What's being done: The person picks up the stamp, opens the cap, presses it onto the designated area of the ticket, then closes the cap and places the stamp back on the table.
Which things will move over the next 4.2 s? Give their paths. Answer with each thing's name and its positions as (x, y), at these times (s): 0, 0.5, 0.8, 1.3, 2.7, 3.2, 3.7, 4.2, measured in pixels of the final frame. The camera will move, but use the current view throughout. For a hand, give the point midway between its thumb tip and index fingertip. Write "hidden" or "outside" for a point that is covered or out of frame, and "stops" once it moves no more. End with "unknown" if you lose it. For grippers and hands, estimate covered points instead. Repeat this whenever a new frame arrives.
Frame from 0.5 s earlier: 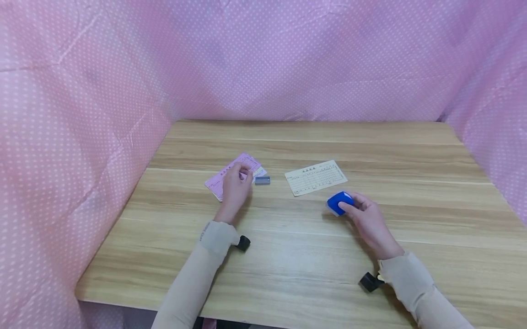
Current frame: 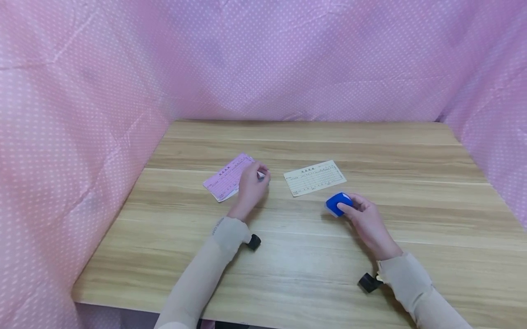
left hand: (266, 172) (282, 174) (288, 176) (290, 177) stops

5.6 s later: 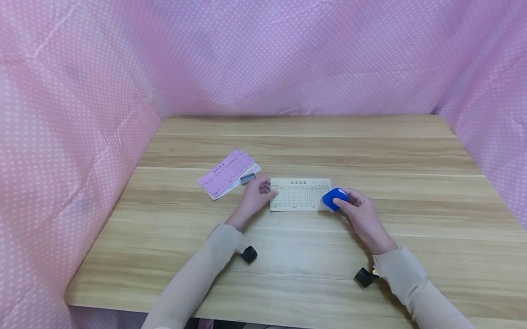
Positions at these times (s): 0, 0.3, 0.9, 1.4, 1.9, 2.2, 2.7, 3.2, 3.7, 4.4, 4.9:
blue stamp: (334, 199) (334, 200) (334, 200) (334, 200) (334, 200) (331, 203) (325, 209) (325, 211) stops
pale yellow ticket: (301, 195) (299, 198) (299, 205) stops
left hand: (274, 191) (272, 194) (272, 196) (280, 204) (281, 207) (280, 210) stops
right hand: (335, 195) (335, 195) (334, 195) (334, 194) (334, 194) (329, 200) (321, 212) (320, 214) stops

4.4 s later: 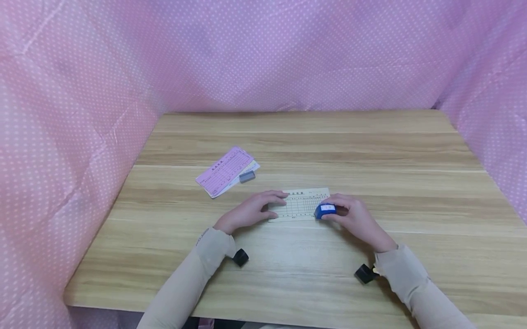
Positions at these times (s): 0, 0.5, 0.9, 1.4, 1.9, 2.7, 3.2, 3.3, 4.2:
blue stamp: (325, 211) (324, 212) (325, 212) (325, 212) (325, 212) (325, 211) (325, 211) (325, 211) (332, 199)
right hand: (321, 214) (322, 215) (322, 215) (322, 215) (322, 215) (322, 215) (321, 214) (322, 214) (330, 197)

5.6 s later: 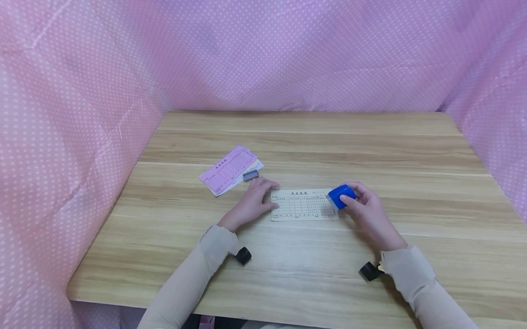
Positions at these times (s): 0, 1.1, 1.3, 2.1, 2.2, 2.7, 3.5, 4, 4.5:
pale yellow ticket: (302, 205) (302, 203) (302, 204) (295, 178) (290, 172) (264, 154) (232, 155) (227, 160) (225, 166)
left hand: (277, 198) (275, 201) (275, 200) (265, 187) (261, 184) (237, 169) (205, 167) (201, 170) (200, 177)

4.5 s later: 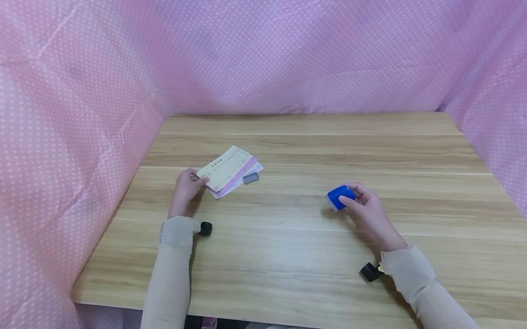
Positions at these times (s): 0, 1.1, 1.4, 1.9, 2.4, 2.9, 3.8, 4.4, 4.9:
left hand: (200, 180) (197, 175) (204, 167) (230, 172) (240, 177) (242, 179) (245, 180) stops

